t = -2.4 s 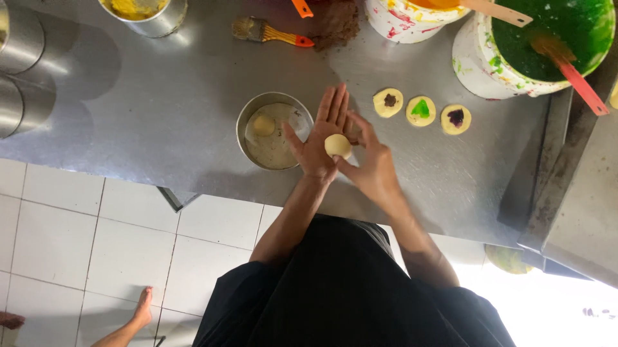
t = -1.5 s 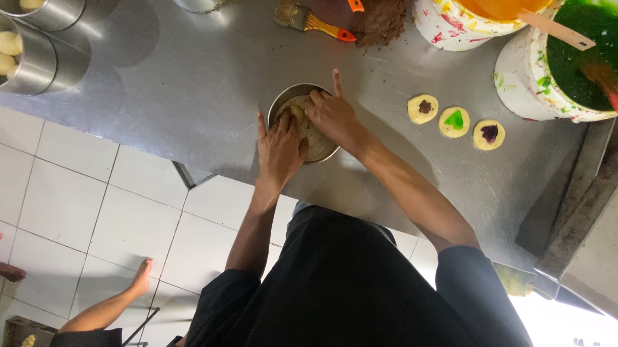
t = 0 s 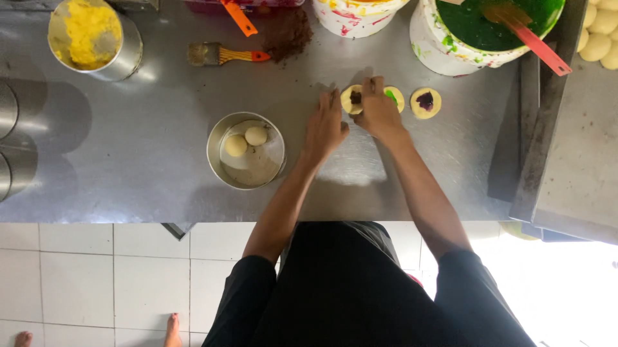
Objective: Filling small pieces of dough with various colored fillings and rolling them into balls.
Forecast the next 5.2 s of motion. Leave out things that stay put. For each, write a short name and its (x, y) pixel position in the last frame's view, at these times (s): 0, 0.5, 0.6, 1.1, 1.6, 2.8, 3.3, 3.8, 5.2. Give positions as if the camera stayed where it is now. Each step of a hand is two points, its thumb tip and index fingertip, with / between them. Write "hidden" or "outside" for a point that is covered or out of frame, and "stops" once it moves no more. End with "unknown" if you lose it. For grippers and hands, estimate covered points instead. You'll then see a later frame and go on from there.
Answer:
dough piece with brown filling: (353, 99) (356, 99) (356, 99) (350, 114) (350, 120) (348, 126) (329, 120) (315, 130) (307, 149)
left hand: (348, 126)/(333, 86) (354, 114)/(352, 88) (354, 110)/(353, 87) (348, 112)/(348, 108) (342, 131)/(344, 120) (343, 120)/(339, 101) (295, 117)/(337, 100) (261, 109)/(324, 75) (257, 121)/(314, 88)
right hand: (357, 121)/(366, 80) (355, 110)/(361, 90) (356, 108)/(360, 89) (357, 109)/(357, 107) (353, 138)/(359, 104) (351, 128)/(356, 124) (335, 135)/(339, 130) (317, 162)/(317, 145) (320, 163)/(327, 110)

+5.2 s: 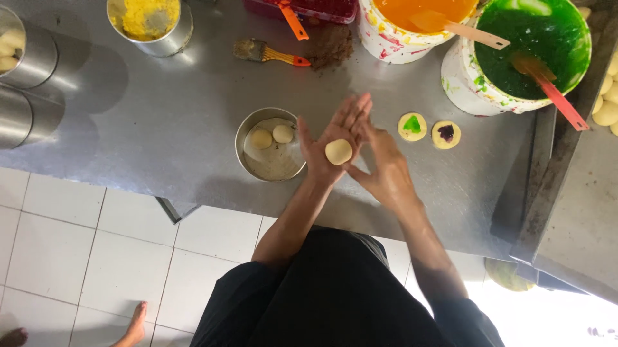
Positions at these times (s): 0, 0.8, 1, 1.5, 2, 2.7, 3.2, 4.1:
dough piece with brown filling: (338, 151) (339, 158) (338, 156) (341, 163) (331, 171) (282, 147) (280, 150) (279, 152)
left hand: (294, 118)/(356, 98) (295, 121)/(354, 102) (291, 120)/(348, 96) (311, 123)/(368, 120) (302, 139)/(356, 137) (165, 169)/(193, 125) (179, 168)/(211, 135) (235, 147)/(247, 133)
right hand: (347, 167)/(366, 118) (338, 179)/(335, 125) (334, 174)/(355, 122) (347, 185)/(336, 134) (340, 188)/(318, 145) (285, 158)/(274, 136) (285, 155)/(278, 144) (280, 147)/(271, 140)

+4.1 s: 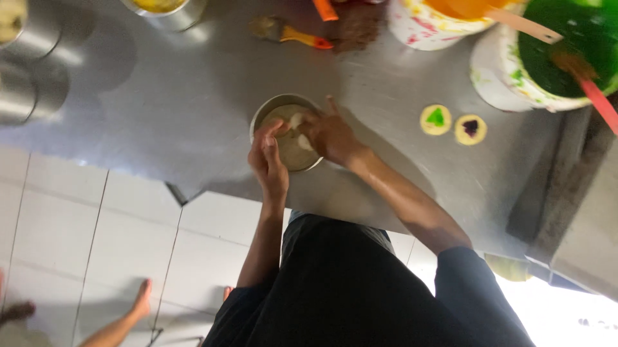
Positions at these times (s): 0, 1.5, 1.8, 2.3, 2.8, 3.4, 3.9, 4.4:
dough piece with brown filling: (306, 142) (320, 142) stops
dough piece with green filling: (436, 120) (434, 125) (423, 127) (394, 155) (393, 154) (397, 154) (392, 157) (391, 167)
left hand: (268, 138)/(279, 123) (434, 108)/(439, 107) (426, 102)/(432, 107) (385, 165)/(394, 131) (385, 168)/(396, 142) (396, 165)/(405, 144) (395, 162)/(404, 136) (391, 176)/(395, 156)
right hand: (308, 137)/(299, 129) (455, 122)/(451, 115) (450, 123)/(440, 117) (406, 170)/(415, 135) (396, 171)/(408, 150) (403, 166)/(412, 144) (400, 166)/(405, 157) (401, 172)/(398, 166)

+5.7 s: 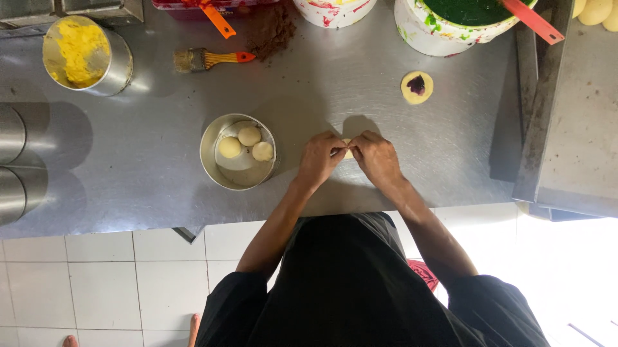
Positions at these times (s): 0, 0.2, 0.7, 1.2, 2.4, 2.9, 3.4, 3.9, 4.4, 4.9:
dough piece with green filling: (347, 149) (348, 149) (349, 149) (328, 126) (302, 135) (305, 141) (309, 134) (313, 139) (318, 144) (297, 133)
left hand: (346, 148)/(344, 147) (349, 149)/(346, 141) (337, 143)/(337, 129) (297, 129)/(341, 109) (240, 114)/(304, 63) (244, 118)/(305, 68) (250, 116)/(308, 72) (256, 116)/(313, 76) (269, 115)/(330, 83) (234, 117)/(287, 66)
right hand: (353, 148)/(354, 145) (353, 148)/(352, 145) (356, 151)/(355, 147) (338, 137)/(339, 131) (303, 156)/(325, 114) (301, 156)/(311, 105) (301, 155)/(314, 95) (305, 156)/(307, 101) (314, 165)/(293, 111) (301, 159)/(305, 94)

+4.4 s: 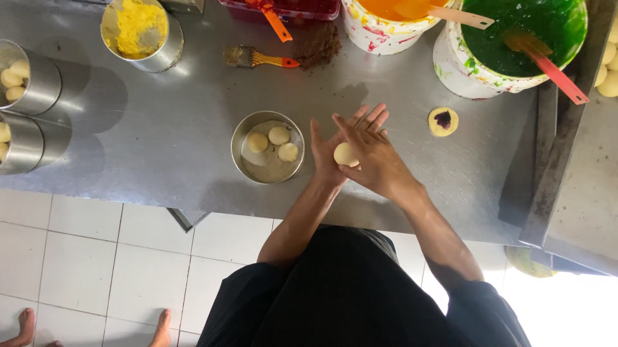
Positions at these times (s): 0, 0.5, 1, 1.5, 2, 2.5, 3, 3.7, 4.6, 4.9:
dough piece with green filling: (346, 155) (331, 141) (321, 148) (288, 151) (249, 159) (246, 159) (251, 156) stops
dough piece with purple filling: (443, 121) (443, 121) (443, 121) (443, 121) (443, 121) (443, 121) (443, 121) (443, 121) (432, 125) (381, 159)
left hand: (307, 120)/(369, 103) (278, 113)/(336, 80) (268, 118)/(320, 83) (190, 149)/(197, 105) (223, 149)/(207, 136) (223, 149)/(209, 136) (230, 151)/(217, 135) (278, 153)/(279, 148) (363, 168)/(366, 156) (362, 163)/(361, 149)
right hand: (341, 172)/(336, 118) (330, 165)/(354, 104) (315, 166)/(325, 109) (284, 164)/(279, 137) (251, 170)/(239, 150) (251, 162)/(237, 144) (283, 150)/(285, 153) (464, 126)/(466, 107) (444, 123)/(438, 117) (397, 152)/(390, 145)

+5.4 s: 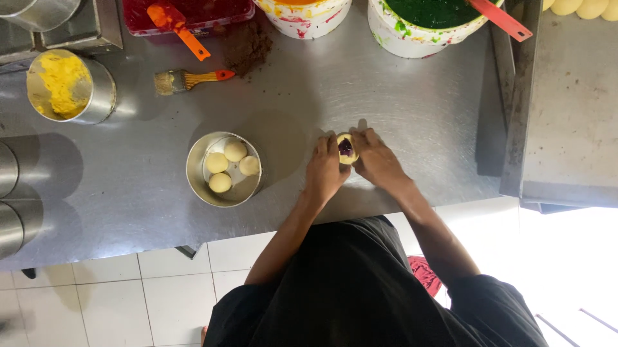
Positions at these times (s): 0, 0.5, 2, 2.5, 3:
left hand: (346, 166)/(334, 135) (348, 164)/(343, 137) (332, 168)/(327, 142) (340, 163)/(340, 151) (348, 155)/(341, 150)
right hand: (357, 162)/(353, 130) (353, 160)/(351, 137) (348, 166)/(357, 133) (345, 163)/(350, 144) (353, 156)/(351, 153)

